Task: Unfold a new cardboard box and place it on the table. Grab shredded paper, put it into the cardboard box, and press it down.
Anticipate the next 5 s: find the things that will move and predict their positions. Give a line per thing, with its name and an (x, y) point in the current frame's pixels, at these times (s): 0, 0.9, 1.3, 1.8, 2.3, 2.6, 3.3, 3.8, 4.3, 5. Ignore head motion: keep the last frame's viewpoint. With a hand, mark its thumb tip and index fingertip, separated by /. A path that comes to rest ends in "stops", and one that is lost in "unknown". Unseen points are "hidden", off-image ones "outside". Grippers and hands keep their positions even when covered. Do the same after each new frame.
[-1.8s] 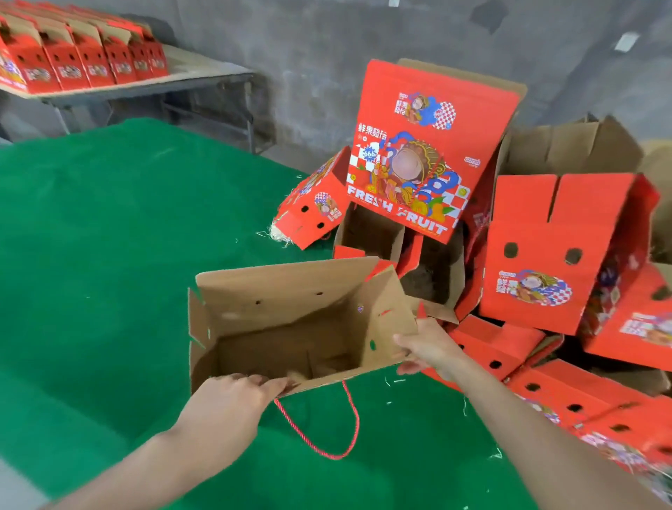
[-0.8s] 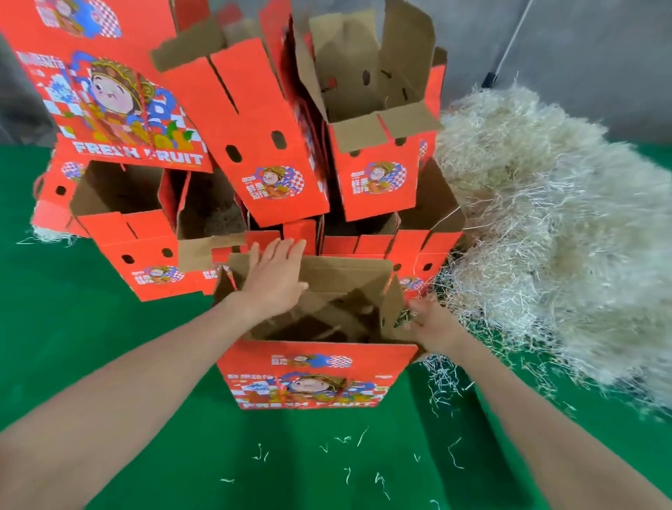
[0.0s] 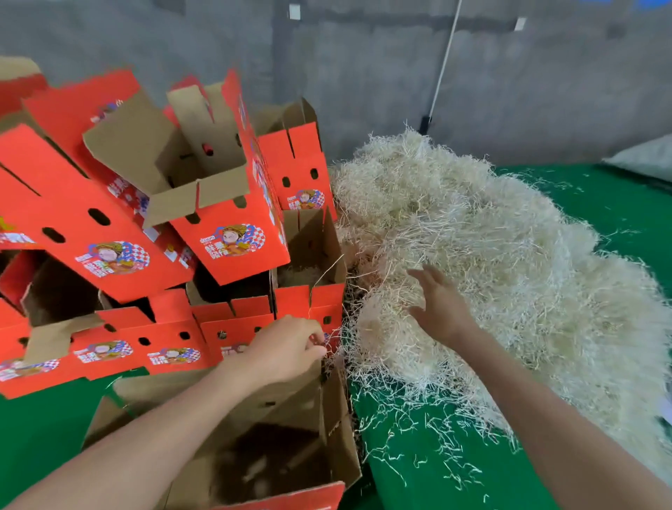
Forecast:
bunch of shredded paper: hidden (413, 182) (385, 214) (396, 201) (428, 218) (425, 225) (402, 197) (415, 231) (420, 204) (424, 272)
left hand: (326, 344)/(326, 339) (453, 222)/(423, 186) (391, 202)/(390, 199) (397, 195)/(404, 192) (426, 209)/(410, 225) (406, 202)/(393, 215) (423, 133)/(413, 151) (451, 253)/(392, 238) (402, 186)/(433, 191) (430, 287)/(423, 249)
right hand: (407, 306)/(407, 263) (416, 192)/(431, 187) (454, 287)/(449, 245) (417, 251)/(440, 179) (492, 185)/(482, 186) (514, 195)/(525, 192) (393, 291)/(408, 247) (436, 230)/(441, 205) (471, 181)/(452, 182) (471, 242)/(457, 209)

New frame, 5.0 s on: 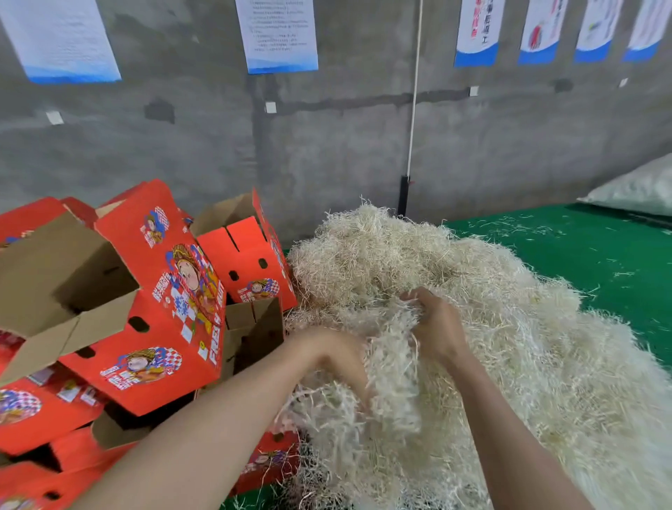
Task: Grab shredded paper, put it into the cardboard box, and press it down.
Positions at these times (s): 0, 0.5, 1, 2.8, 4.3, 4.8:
bunch of shredded paper: (368, 379) (346, 263) (313, 216) (188, 202) outside outside
left hand: (367, 406)/(367, 347) (321, 281)/(339, 239) (292, 218)/(291, 206) (172, 181)/(199, 188) outside outside
right hand: (421, 333)/(400, 296) (406, 338)/(419, 314) (438, 380)/(432, 345) (338, 327)/(331, 267) outside outside

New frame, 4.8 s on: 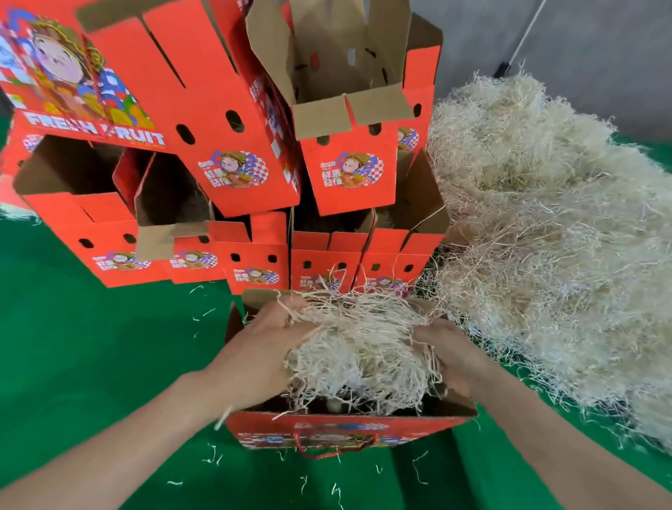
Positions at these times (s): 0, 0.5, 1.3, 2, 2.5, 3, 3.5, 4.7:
left hand: (278, 363)/(326, 314) (320, 343)/(309, 310) (351, 386)/(335, 339) (341, 367)/(333, 345) (306, 334)/(290, 315) (297, 367)/(303, 343) (296, 376)/(282, 317) (323, 350)/(340, 328)
right hand: (393, 341)/(403, 335) (384, 372)/(380, 328) (374, 357)/(384, 329) (372, 347)/(374, 337) (373, 370)/(371, 325) (382, 375)/(380, 333) (408, 363)/(409, 352) (386, 382)/(364, 341)

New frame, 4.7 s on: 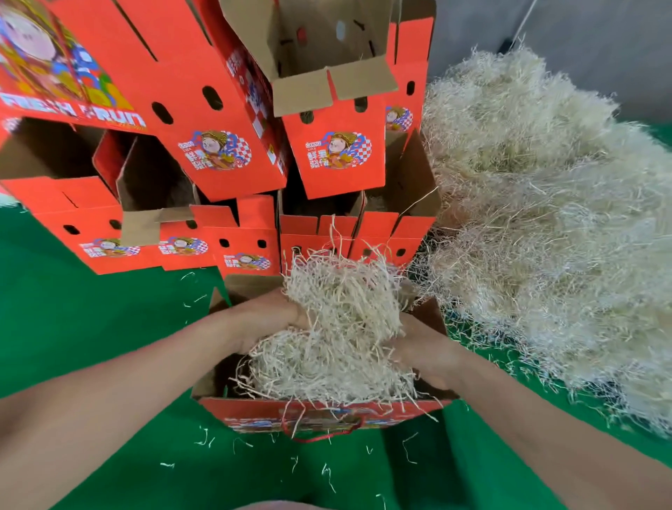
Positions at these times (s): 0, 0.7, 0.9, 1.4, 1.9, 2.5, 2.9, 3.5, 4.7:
bunch of shredded paper: (336, 339) (321, 357) (325, 357) (324, 354) (328, 362) (327, 382) (317, 387) (318, 381) (310, 382)
left hand: (308, 334)/(326, 312) (294, 360)/(289, 351) (286, 353)/(268, 350) (304, 354)/(305, 337) (293, 368)/(293, 368) (283, 354)/(290, 345) (293, 365)/(295, 356) (275, 385)/(274, 385) (256, 391)/(258, 382)
right hand: (371, 365)/(350, 325) (350, 378)/(350, 351) (378, 365)/(374, 334) (317, 367)/(321, 339) (348, 358)/(358, 343) (350, 355)/(356, 360) (348, 375)/(346, 370) (344, 387)/(314, 386) (333, 417)/(329, 409)

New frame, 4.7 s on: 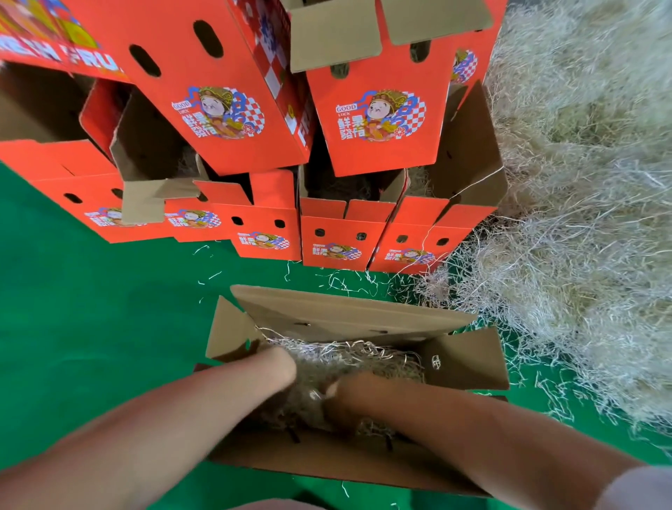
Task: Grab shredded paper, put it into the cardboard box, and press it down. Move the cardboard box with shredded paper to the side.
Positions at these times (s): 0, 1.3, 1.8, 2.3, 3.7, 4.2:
red cardboard fruit box with rope handle: (349, 389) (349, 389) (349, 389) (349, 389) (354, 404) (273, 317)
bunch of shredded paper: (328, 384) (342, 385) (339, 386) (334, 393) (353, 391) hidden
left hand: (268, 391)/(272, 376) (334, 408)/(354, 402) unknown
right hand: (350, 424)/(347, 412) (398, 389)/(388, 382) (386, 422)/(370, 417) (368, 380)/(352, 373) (411, 278)/(408, 269) (340, 325)/(338, 287)

